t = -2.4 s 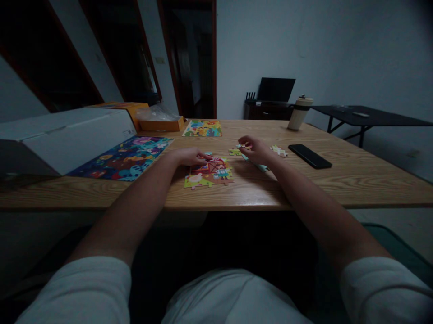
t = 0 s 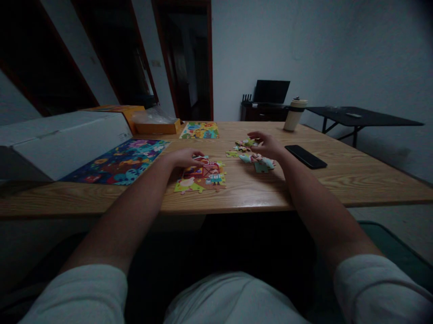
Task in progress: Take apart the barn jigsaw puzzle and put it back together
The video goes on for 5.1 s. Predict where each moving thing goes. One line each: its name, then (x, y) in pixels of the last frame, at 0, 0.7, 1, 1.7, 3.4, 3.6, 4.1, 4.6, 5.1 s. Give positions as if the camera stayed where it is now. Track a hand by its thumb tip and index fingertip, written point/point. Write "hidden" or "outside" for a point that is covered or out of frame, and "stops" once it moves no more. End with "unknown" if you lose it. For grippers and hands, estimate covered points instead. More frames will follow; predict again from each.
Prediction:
partly assembled barn puzzle: (202, 177) (202, 178) (202, 178) (202, 180) (201, 181) (204, 178) (208, 168) stops
light blue puzzle piece: (245, 158) (244, 158) (243, 158) (220, 163) (215, 160) (217, 155) stops
left hand: (205, 166)/(205, 157) (206, 167)/(206, 156) (204, 167)/(205, 158) (210, 158)/(213, 141) (214, 172)/(211, 170) (217, 173)/(212, 161) (220, 165)/(215, 155) stops
right hand: (250, 148)/(247, 136) (248, 165)/(246, 159) (245, 161)/(242, 153) (225, 149)/(226, 149) (221, 167)/(219, 166) (244, 139)/(242, 137) (243, 153)/(244, 146) (246, 151)/(246, 147) (253, 158)/(257, 155)

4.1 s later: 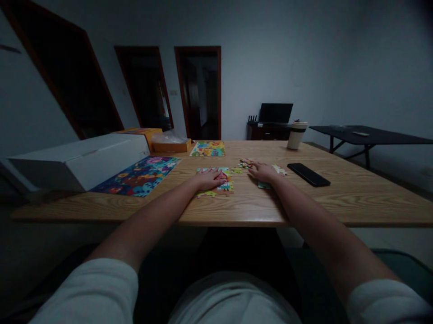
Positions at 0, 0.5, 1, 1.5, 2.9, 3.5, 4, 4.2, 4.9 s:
yellow-green and brown puzzle piece: hidden hidden hidden hidden hidden (245, 163) (244, 166) (245, 165) (218, 184)
left hand: (227, 180)/(222, 171) (226, 178)/(222, 169) (226, 181)/(223, 171) (222, 180)/(221, 175) (212, 177)/(214, 170) (213, 177)/(213, 173) (215, 177)/(214, 175) (216, 180)/(215, 174) (211, 182)/(218, 176)
right hand: (249, 169)/(250, 163) (251, 167)/(252, 164) (259, 174)/(263, 171) (266, 156)/(272, 153) (255, 172)/(258, 167) (246, 169)/(244, 165) (243, 170)/(247, 165) (244, 169)/(246, 166) (221, 187)/(215, 183)

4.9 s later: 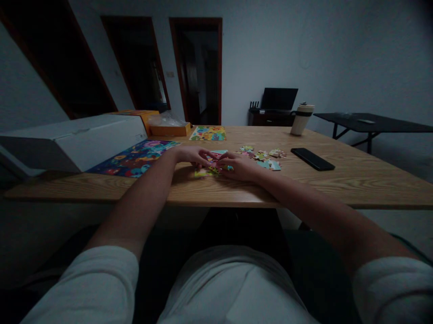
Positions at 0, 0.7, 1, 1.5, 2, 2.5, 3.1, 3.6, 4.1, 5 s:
yellow-green and brown puzzle piece: (218, 167) (233, 157) (232, 156) (234, 156) (233, 159) (233, 160) (231, 163) (226, 165) (209, 161) (209, 172)
pink pig puzzle piece: hidden (213, 174) (219, 172) (217, 176) (219, 180) stops
left hand: (211, 166)/(218, 161) (217, 180)/(220, 168) (218, 174)/(218, 168) (222, 181)/(219, 179) (219, 184)/(219, 185) (219, 184)/(221, 182) (215, 185)/(224, 182) (210, 184)/(213, 175) (208, 163)/(211, 158) (202, 173)/(206, 168)
right hand: (221, 171)/(215, 167) (228, 163)/(226, 152) (229, 162)/(226, 151) (229, 162)/(228, 152) (230, 165)/(227, 155) (230, 165)/(227, 155) (226, 168)/(224, 160) (224, 170)/(221, 159) (216, 171)/(209, 160) (219, 167)/(216, 166)

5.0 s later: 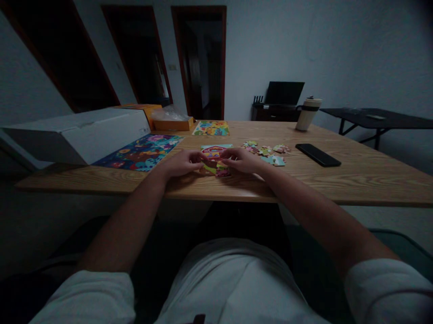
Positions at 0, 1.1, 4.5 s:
yellow-green and brown puzzle piece: (212, 167) (234, 168) hidden
left hand: (206, 167)/(210, 163) (228, 172)/(228, 163) (205, 144)/(205, 146)
right hand: (222, 162)/(219, 160) (237, 171)/(236, 166) (239, 141)/(242, 145)

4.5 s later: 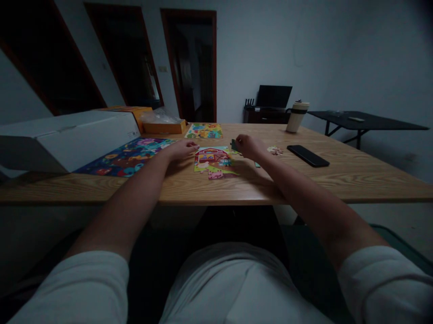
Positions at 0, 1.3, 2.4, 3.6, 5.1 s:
pink pig puzzle piece: (216, 176) (199, 177) (200, 179) (205, 173) (199, 176)
right hand: (233, 144)/(236, 148) (196, 183)/(204, 177) (195, 187)/(202, 180) (203, 172)/(204, 175) (134, 197)/(136, 181)

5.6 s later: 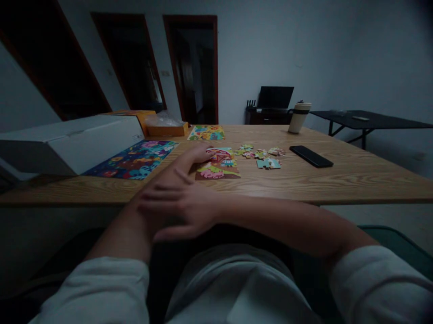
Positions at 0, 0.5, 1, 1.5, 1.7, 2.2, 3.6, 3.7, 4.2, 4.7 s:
partly assembled barn puzzle: (218, 163) (217, 165) (211, 166) stops
pink and yellow puzzle piece: hidden (250, 156) (239, 158) (235, 160) stops
yellow-green puzzle piece: hidden hidden hidden hidden hidden hidden (259, 153) (259, 152) (266, 144) hidden
right hand: (170, 219)/(157, 200) (253, 153)/(255, 153) (243, 155)/(248, 153) (237, 162)/(235, 159) (235, 165)/(233, 164) (236, 163)/(232, 161) (260, 158)/(260, 154) (260, 156)/(259, 153) (267, 144)/(268, 139) (267, 152)/(270, 149)

